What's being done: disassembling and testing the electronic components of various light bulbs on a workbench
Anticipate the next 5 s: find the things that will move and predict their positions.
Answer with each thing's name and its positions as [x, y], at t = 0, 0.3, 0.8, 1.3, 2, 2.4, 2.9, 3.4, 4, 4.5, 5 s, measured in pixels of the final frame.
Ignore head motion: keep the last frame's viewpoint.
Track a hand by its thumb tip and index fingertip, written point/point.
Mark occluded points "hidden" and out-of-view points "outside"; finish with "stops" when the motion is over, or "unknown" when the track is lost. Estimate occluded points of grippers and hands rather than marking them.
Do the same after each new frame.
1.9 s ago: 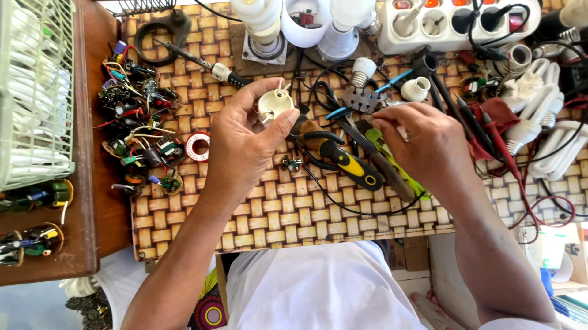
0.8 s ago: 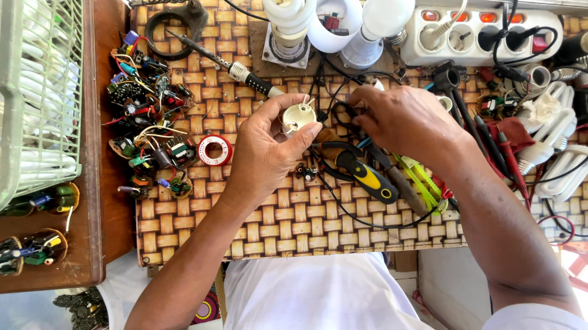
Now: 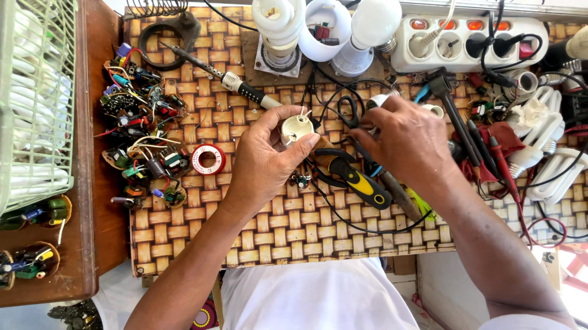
small spiral bulb tube with cream cap: [297, 129] [299, 133] [300, 133] [289, 125] [302, 132] [305, 135] [299, 132] [309, 152] [298, 150] [300, 148] [312, 153]
black-handled scissors: [350, 117] [350, 117] [350, 117] [350, 117] [350, 117] [368, 115] [440, 94] [393, 136] [387, 117] [364, 118] [358, 134]
white bulb base with metal screw: [379, 102] [381, 96] [381, 96] [371, 98] [313, 110] stops
blue-handled cutters: [397, 133] [398, 134] [422, 112] stops
left hand: [315, 138]/[306, 112] [318, 142]/[306, 116] [319, 144]/[305, 117] [307, 135]/[293, 109] [320, 142]/[306, 116] [324, 144]/[310, 117] [317, 138]/[306, 113] [334, 163]/[315, 130] [326, 165]/[308, 135] [328, 162]/[313, 128] [334, 169]/[328, 138]
right hand: [353, 130]/[369, 123] [376, 131]/[371, 125] [383, 124]/[379, 122] [365, 116]/[366, 79] [392, 127]/[383, 122] [395, 123]/[390, 117] [458, 106]/[451, 99] [386, 170]/[376, 147] [371, 137]/[368, 121] [363, 151]/[366, 112] [351, 165]/[340, 138]

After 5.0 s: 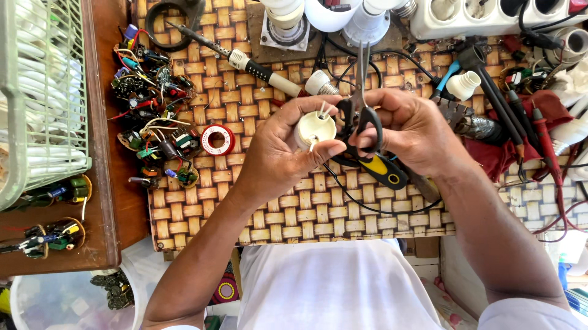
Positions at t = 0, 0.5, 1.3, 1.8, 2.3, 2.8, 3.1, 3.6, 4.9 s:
small spiral bulb tube with cream cap: [315, 129] [313, 127] [324, 129] [336, 133] [331, 131] [332, 128] [326, 128] [327, 133] [325, 133]
black-handled scissors: [360, 105] [381, 119] [369, 110] [382, 97] [378, 95] [380, 98] [386, 109] [381, 140] [373, 132]
left hand: [339, 146]/[333, 113] [340, 144]/[331, 110] [314, 122]/[333, 99] [328, 117]/[338, 105] [329, 106]/[331, 102] [329, 99]/[332, 97] [327, 99]/[333, 97] [335, 105]/[341, 109] [339, 107]/[344, 111]
right hand: [360, 142]/[349, 114] [361, 152]/[352, 119] [338, 142]/[338, 123] [347, 132]/[350, 110] [346, 130]/[349, 113] [346, 125]/[353, 105] [370, 138]/[388, 127] [389, 168]/[408, 153] [381, 154]/[398, 142]

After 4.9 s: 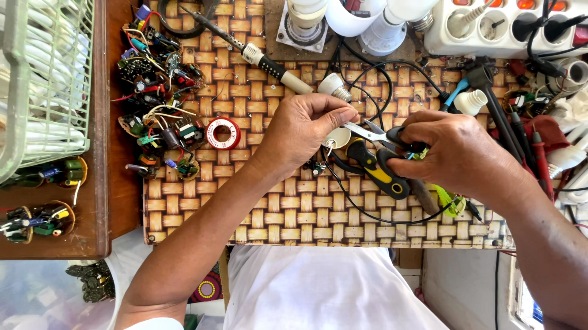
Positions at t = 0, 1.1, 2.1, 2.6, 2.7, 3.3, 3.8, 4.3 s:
small spiral bulb tube with cream cap: [336, 137] [346, 124] [530, 69] [485, 81] [468, 84] [366, 146] [355, 131] [357, 127]
black-handled scissors: [384, 140] [370, 113] outside [546, 63] [525, 72] [405, 111] [381, 122] [376, 118]
left hand: [353, 111]/[358, 116] [356, 95]/[359, 93] [453, 60]/[445, 63] [441, 79]/[446, 61] [448, 107]/[463, 60] [366, 166]/[368, 136] [342, 145]/[345, 117] [350, 133]/[353, 118]
right hand: [389, 162]/[405, 152] [368, 143]/[373, 120] [560, 68]/[554, 62] [513, 77]/[513, 69] [492, 84]/[493, 75] [388, 143]/[375, 120] [356, 150]/[366, 126] [353, 146]/[376, 147]

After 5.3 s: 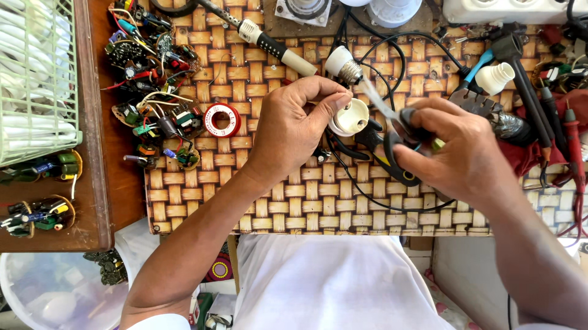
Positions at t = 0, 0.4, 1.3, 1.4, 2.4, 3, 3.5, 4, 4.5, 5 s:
small spiral bulb tube with cream cap: [349, 117] [352, 120] [351, 123] [350, 123] [348, 119] [347, 124] [351, 127] [349, 136] [338, 150] [338, 150]
black-handled scissors: [393, 124] [400, 136] [398, 135] [398, 134] [395, 129] [396, 129] [396, 130] [399, 131] [394, 133] [382, 98]
left hand: [346, 98]/[350, 99] [352, 98]/[354, 99] [354, 102]/[356, 101] [353, 101]/[356, 100] [348, 95]/[352, 96] [350, 95]/[351, 98] [354, 100]/[357, 103] [360, 111]/[361, 110] [361, 105]/[362, 104] [354, 92]/[357, 87]
right hand: [390, 145]/[401, 128] [411, 160]/[429, 158] [411, 160]/[428, 156] [412, 159]/[430, 155] [408, 154]/[433, 155] [407, 152]/[429, 151] [407, 156]/[427, 153] [405, 157]/[419, 145] [401, 153]/[414, 149] [390, 128]/[410, 106]

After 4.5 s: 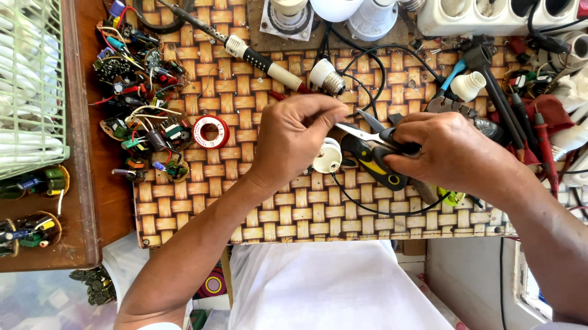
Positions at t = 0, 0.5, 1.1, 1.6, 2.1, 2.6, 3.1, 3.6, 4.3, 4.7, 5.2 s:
small spiral bulb tube with cream cap: [326, 157] [326, 157] [326, 157] [326, 157] [327, 156] [546, 66] [512, 49] stops
black-handled scissors: [379, 139] [366, 106] [365, 118] stops
small round circuit board: [307, 164] [307, 164] [307, 164] [307, 164] [307, 164] [307, 164] [307, 164] [307, 164] [311, 150] [318, 154] [325, 126]
left hand: [345, 113]/[346, 112] [338, 101]/[341, 96] [430, 62]/[425, 60] [424, 47]/[424, 46] [363, 73]/[366, 63] [450, 68]/[450, 66] [427, 75]/[427, 70] [316, 109]/[319, 98] [309, 167]/[311, 136] [317, 163]/[321, 140] [329, 135]/[332, 114]
right hand: [387, 158]/[398, 153] [374, 134]/[392, 113] [457, 73]/[463, 71] [447, 90]/[449, 81] [339, 177]/[337, 140] [535, 79]/[573, 59] [525, 66]/[569, 44] [330, 178]/[325, 152] [323, 153]/[319, 142] [337, 135]/[329, 138] [449, 79]/[449, 77]

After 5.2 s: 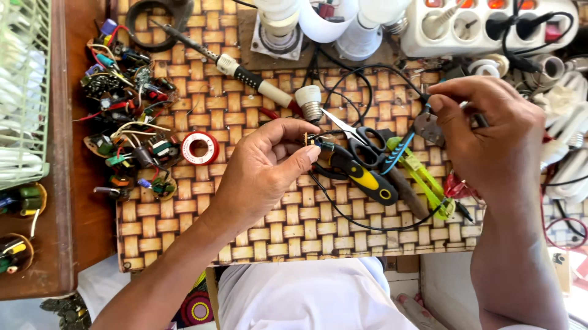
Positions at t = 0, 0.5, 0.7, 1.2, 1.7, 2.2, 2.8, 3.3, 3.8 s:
black-handled scissors: [356, 138] [369, 124] [394, 129] [365, 163] [361, 163] [364, 165] [381, 120] [367, 107] [367, 107]
small round circuit board: [313, 141] [329, 127] [325, 115] [324, 123] [330, 137] [333, 141] [331, 135] [327, 135] [327, 138]
left hand: [316, 149]/[320, 129] [332, 143]/[326, 118] [322, 134]/[316, 111] [321, 140]/[316, 117] [330, 150]/[329, 126] [329, 148]/[332, 127] [323, 139]/[328, 119] [317, 133]/[332, 119] [321, 139]/[331, 123]
right hand: [430, 96]/[430, 94] [380, 149]/[389, 136] [396, 153]/[392, 144] [351, 193]/[364, 176] [352, 184]/[355, 181] [358, 181]/[369, 184] [384, 140]/[402, 118] [379, 124]/[370, 119] [338, 133]/[337, 129]

